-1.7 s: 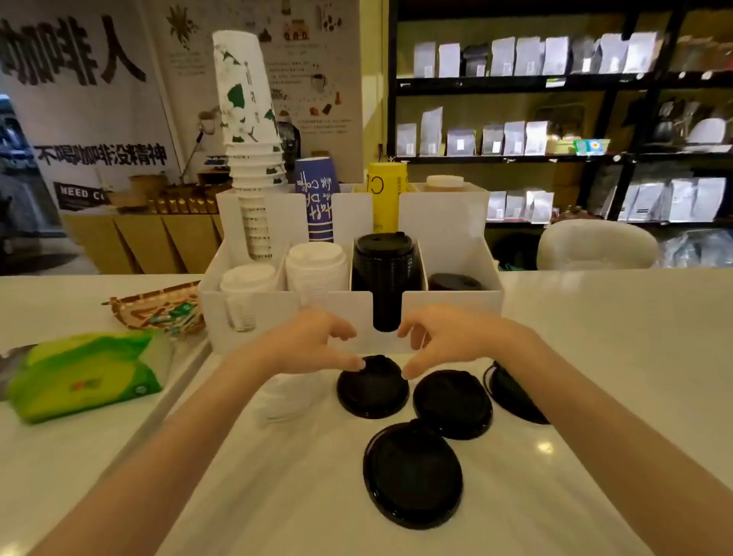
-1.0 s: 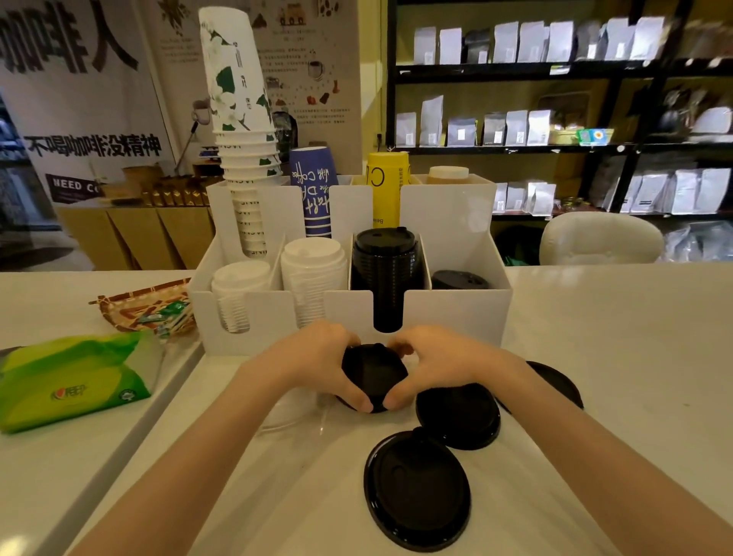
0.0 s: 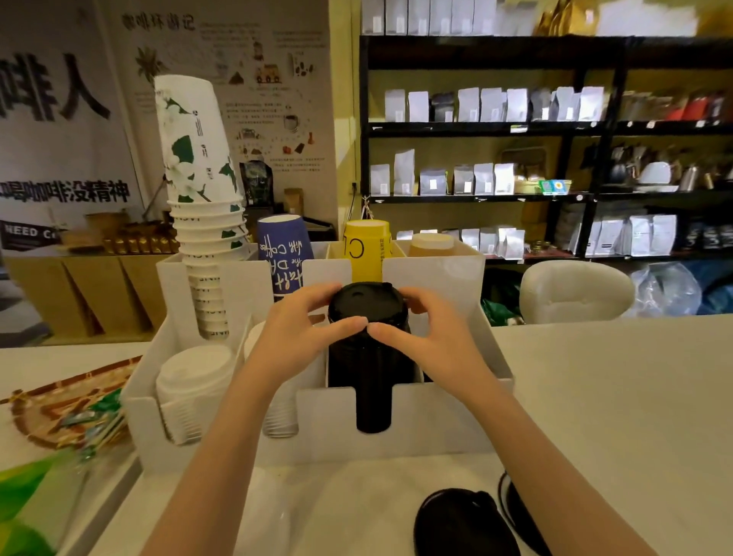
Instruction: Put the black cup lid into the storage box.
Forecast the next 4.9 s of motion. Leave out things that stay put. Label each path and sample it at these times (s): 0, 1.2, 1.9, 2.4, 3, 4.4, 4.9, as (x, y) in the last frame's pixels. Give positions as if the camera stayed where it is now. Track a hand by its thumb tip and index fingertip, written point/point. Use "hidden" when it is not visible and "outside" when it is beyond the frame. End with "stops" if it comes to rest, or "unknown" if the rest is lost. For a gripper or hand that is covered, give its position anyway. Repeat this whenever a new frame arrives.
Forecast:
black cup lid: (368, 304) (370, 318) (362, 315) (362, 315) (362, 315) hidden hidden
black cup lid: (529, 516) (529, 516) (529, 516) (564, 516) (573, 433) (371, 311) (373, 315)
left hand: (368, 318)/(349, 279) (369, 326)/(357, 298) (458, 359)/(459, 331) (573, 543)/(546, 482) (573, 453)/(553, 378) (390, 326)/(380, 294) (400, 328)/(376, 290)
right hand: (369, 323)/(386, 286) (371, 333)/(389, 305) (506, 420)/(501, 377) outside/(556, 472) (580, 474)/(564, 383) (399, 309)/(395, 292) (396, 310)/(391, 290)

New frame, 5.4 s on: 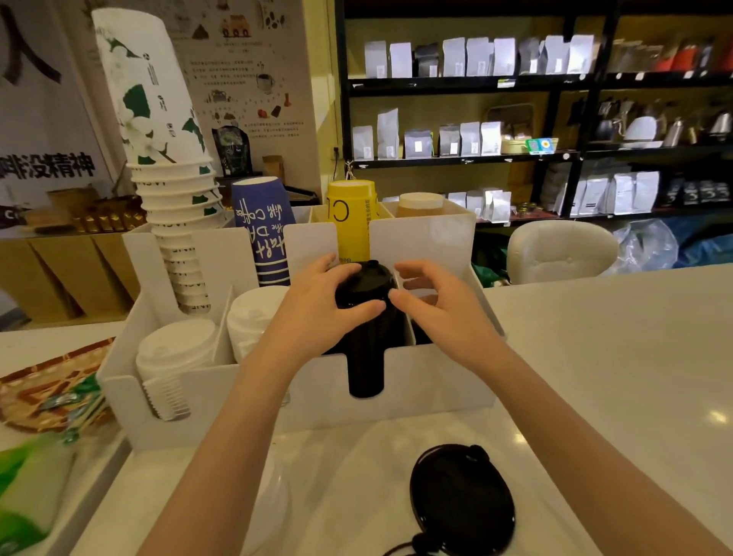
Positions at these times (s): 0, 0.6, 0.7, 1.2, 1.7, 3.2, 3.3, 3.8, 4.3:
black cup lid: (463, 501) (463, 501) (459, 493) (466, 467) (434, 334) (354, 276) stops
left hand: (385, 299)/(365, 253) (477, 494)/(480, 402) (473, 529)/(471, 432) (484, 524)/(485, 428) (446, 372)/(428, 279) (355, 282)/(346, 259) (353, 282)/(342, 258) (359, 279)/(349, 226) outside/(453, 477)
right hand: (392, 283)/(391, 256) (477, 526)/(463, 422) (476, 551)/(459, 446) (475, 529)/(466, 432) (444, 387)/(450, 297) (358, 286)/(378, 237) (357, 287)/(379, 241) (388, 325)/(401, 271) outside/(443, 482)

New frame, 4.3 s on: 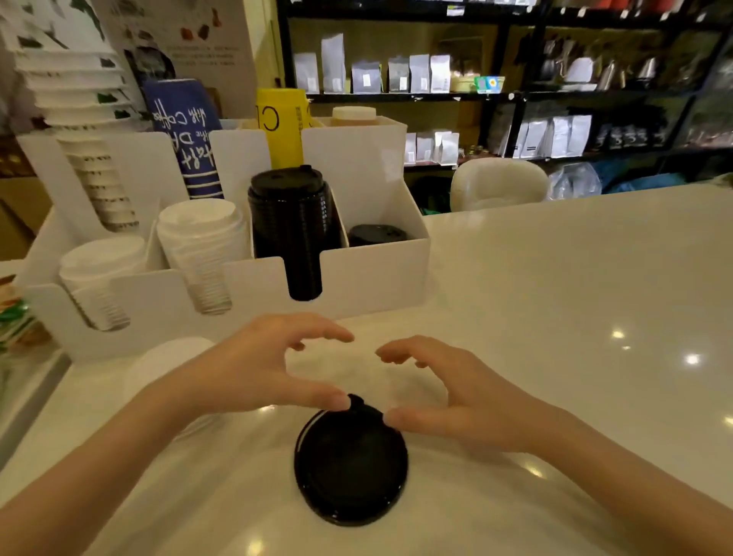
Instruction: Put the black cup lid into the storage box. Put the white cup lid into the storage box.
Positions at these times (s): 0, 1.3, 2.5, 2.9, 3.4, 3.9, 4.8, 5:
black cup lid: (350, 463) (322, 261) (286, 175) stops
stack of white cup lids: (172, 369) (172, 369) (172, 369) (172, 369) (172, 369) (172, 369) (131, 368) (68, 318)
left hand: (357, 406)/(373, 337) (328, 316)/(312, 210) (278, 175)/(258, 138) (276, 181)/(261, 145) (281, 184)/(268, 153) (224, 197)/(213, 163) (161, 424)/(146, 327) (100, 382)/(83, 275)
right hand: (381, 416)/(367, 348) (341, 302)/(331, 227) (286, 184)/(298, 148) (287, 187)/(302, 157) (293, 182)/(308, 163) (244, 231)/(232, 202) (140, 423)/(130, 332) (89, 377)/(91, 272)

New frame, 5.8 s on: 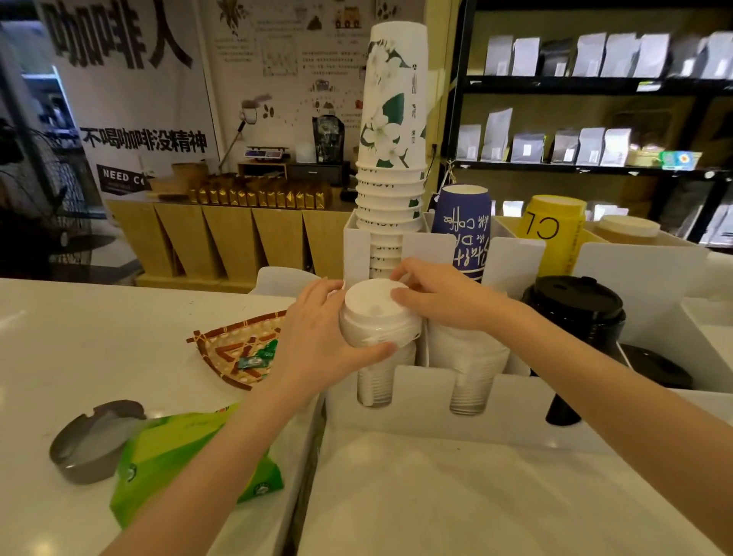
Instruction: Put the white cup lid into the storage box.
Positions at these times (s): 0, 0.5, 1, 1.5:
left hand: (397, 342)/(355, 284) (397, 355)/(350, 284) (389, 357)/(368, 293) (386, 361)/(364, 290)
right hand: (390, 289)/(385, 278) (393, 299)/(389, 291) (385, 298)/(390, 292) (383, 302)/(394, 302)

